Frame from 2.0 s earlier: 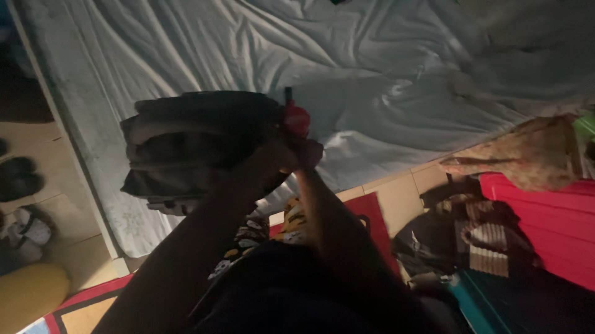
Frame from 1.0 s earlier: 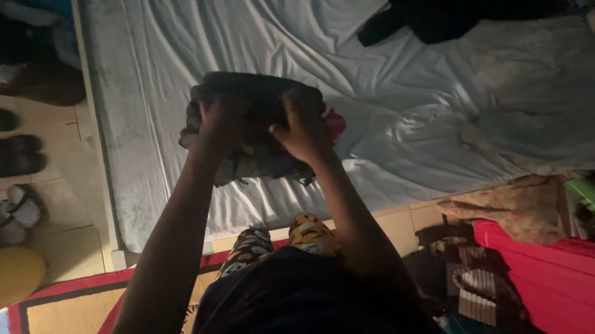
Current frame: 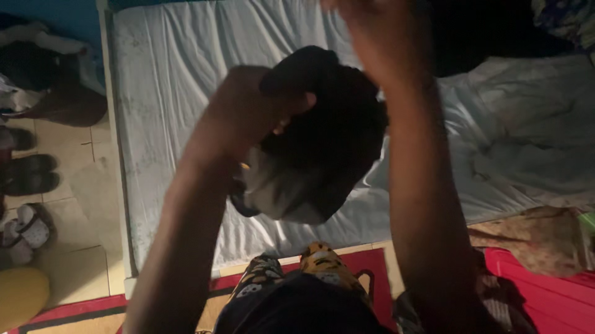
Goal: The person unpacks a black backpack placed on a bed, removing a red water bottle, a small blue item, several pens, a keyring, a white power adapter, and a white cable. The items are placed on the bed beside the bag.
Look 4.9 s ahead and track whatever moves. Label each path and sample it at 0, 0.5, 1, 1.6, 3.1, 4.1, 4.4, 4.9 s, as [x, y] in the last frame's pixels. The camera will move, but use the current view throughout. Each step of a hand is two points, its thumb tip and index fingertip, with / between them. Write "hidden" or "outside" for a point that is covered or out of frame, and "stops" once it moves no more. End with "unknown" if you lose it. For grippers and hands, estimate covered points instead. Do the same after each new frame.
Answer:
black backpack: [311, 144] [248, 117] [226, 121] [243, 100] [245, 88] [254, 85] [247, 87] [257, 89]
red water bottle: [307, 164] [258, 170] [198, 177] [226, 176] [224, 166] [239, 165] [236, 166] [237, 171]
red bottle cap: [308, 161] [257, 167] [193, 175] [223, 176] [220, 165] [237, 164] [235, 166] [236, 171]
left hand: [304, 103]/[290, 112] [272, 119]/[277, 108] [308, 110]/[299, 86] [282, 130]/[283, 123] [201, 79]/[180, 72] [229, 71]/[217, 46] [272, 110]/[271, 83] [262, 112]/[246, 80]
right hand: [327, 14]/[334, 19] [227, 95]/[229, 86] [253, 100]/[229, 83] [268, 95]/[251, 94] [231, 135]/[245, 99] [254, 137]/[243, 120] [264, 144]/[251, 128] [267, 121]/[274, 121]

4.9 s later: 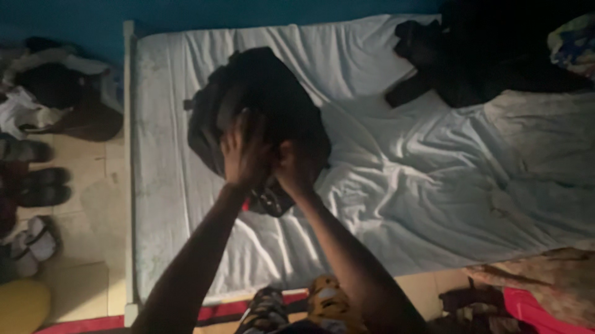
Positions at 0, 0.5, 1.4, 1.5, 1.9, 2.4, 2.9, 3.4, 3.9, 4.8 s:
black backpack: [260, 125] [265, 131] [296, 121] [295, 117] [298, 124] [265, 132] stops
red water bottle: [242, 203] [244, 208] [233, 161] [232, 158] [235, 159] [212, 160] stops
red bottle cap: [241, 203] [242, 208] [229, 159] [229, 156] [233, 156] [211, 156] stops
left hand: [267, 146]/[252, 116] [253, 119]/[243, 100] [317, 137]/[301, 88] [315, 134]/[299, 87] [292, 103]/[280, 76] [278, 89]/[280, 80] [294, 89]/[258, 10] [281, 116]/[258, 56] [283, 126]/[262, 67] [270, 125]/[250, 62]
right hand: [272, 155]/[279, 155] [279, 163]/[281, 158] [285, 165]/[296, 163] [287, 163]/[304, 159] [324, 117]/[354, 113] [284, 91]/[292, 68] [279, 71]/[286, 11] [264, 109]/[272, 58] [277, 117]/[271, 66] [266, 120]/[261, 60]

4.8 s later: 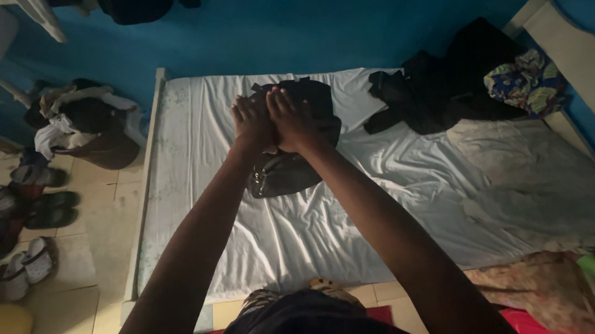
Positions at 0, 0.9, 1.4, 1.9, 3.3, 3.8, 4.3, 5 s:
black backpack: [293, 137] [293, 137] [293, 137] [275, 134] [285, 163] [275, 172] [263, 167] [268, 165]
red water bottle: [227, 169] [227, 169] [227, 169] [222, 163] [238, 197] [294, 236] [285, 230] [289, 230]
red bottle cap: [224, 168] [224, 168] [224, 168] [222, 161] [235, 196] [293, 239] [285, 232] [289, 232]
left hand: [273, 150]/[260, 95] [269, 142]/[264, 93] [286, 140]/[289, 106] [272, 132]/[267, 116] [294, 153]/[276, 151] [289, 157]/[278, 147] [259, 154]/[258, 145] [269, 161]/[264, 150]
right hand: [271, 144]/[271, 92] [269, 136]/[270, 92] [283, 135]/[285, 91] [291, 152]/[289, 143] [287, 144]/[284, 146] [265, 149]/[278, 135] [252, 150]/[260, 141] [266, 154]/[270, 147]

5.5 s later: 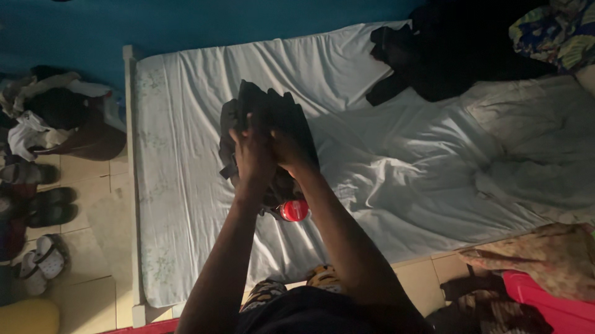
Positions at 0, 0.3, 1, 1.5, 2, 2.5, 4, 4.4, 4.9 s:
black backpack: [269, 147] [270, 152] [290, 152] [266, 84] [269, 142] [270, 149] [274, 132] stops
red water bottle: [295, 209] [296, 214] hidden hidden [326, 149] [325, 155] [328, 143] [331, 144] [335, 148]
red bottle cap: [295, 211] [296, 217] hidden hidden [328, 155] [326, 159] [330, 150] [333, 151] [337, 154]
left hand: [268, 138]/[257, 119] [274, 167]/[281, 138] [288, 89]/[279, 87] outside [280, 192]/[273, 191] [291, 220]/[283, 195] [294, 165]/[286, 146] [295, 165]/[288, 146] [333, 156]/[332, 143]
right hand: [260, 142]/[253, 128] [266, 149]/[269, 128] [277, 102]/[289, 89] [259, 28]/[262, 8] [281, 203]/[281, 191] [287, 218]/[287, 214] [301, 183]/[301, 164] [329, 158]/[334, 147] [332, 156]/[334, 152]

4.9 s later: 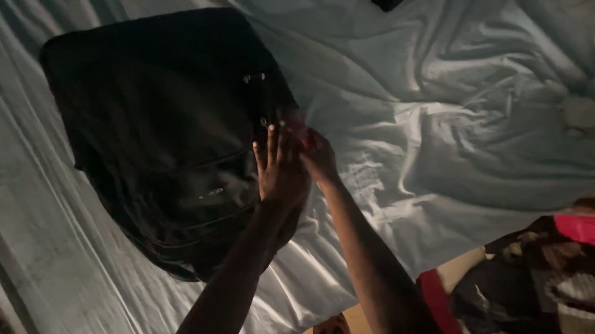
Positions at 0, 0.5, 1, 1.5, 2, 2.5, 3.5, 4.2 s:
red water bottle: [299, 128] [298, 134] [294, 135] [304, 140] [307, 135] [283, 206] [215, 249] [237, 259]
red bottle cap: [306, 142] [306, 149] [307, 164] [320, 164] [364, 180] [342, 221] [310, 232] [407, 213]
left hand: [301, 158]/[294, 135] [300, 166]/[283, 138] [288, 162]/[272, 134] [287, 156]/[281, 128] [296, 142]/[258, 104] [314, 219]/[304, 186] [268, 299]/[282, 240] [217, 260]/[239, 225]
right hand: [299, 149]/[300, 137] [296, 160]/[306, 143] [297, 171]/[307, 154] [307, 178]/[333, 140] [334, 201]/[376, 137] [296, 219]/[353, 167] [289, 232]/[308, 222] [397, 259]/[372, 178]

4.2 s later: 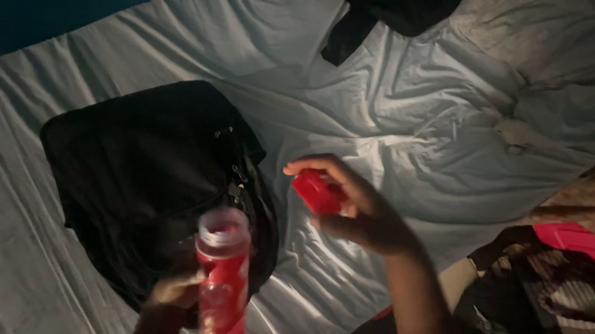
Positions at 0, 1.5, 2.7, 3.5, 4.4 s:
red water bottle: [223, 274] [321, 119] [317, 108] [319, 100] [347, 113]
red bottle cap: [318, 192] [336, 101] hidden [361, 101] [361, 101]
left hand: [204, 273]/[224, 243] [316, 109]/[309, 95] [328, 117]/[327, 98] [328, 128]/[328, 102] [241, 171]/[204, 142]
right hand: [315, 224]/[299, 174] [316, 117]/[331, 94] [330, 108]/[337, 84] [332, 125]/[335, 104] [249, 130]/[240, 109]

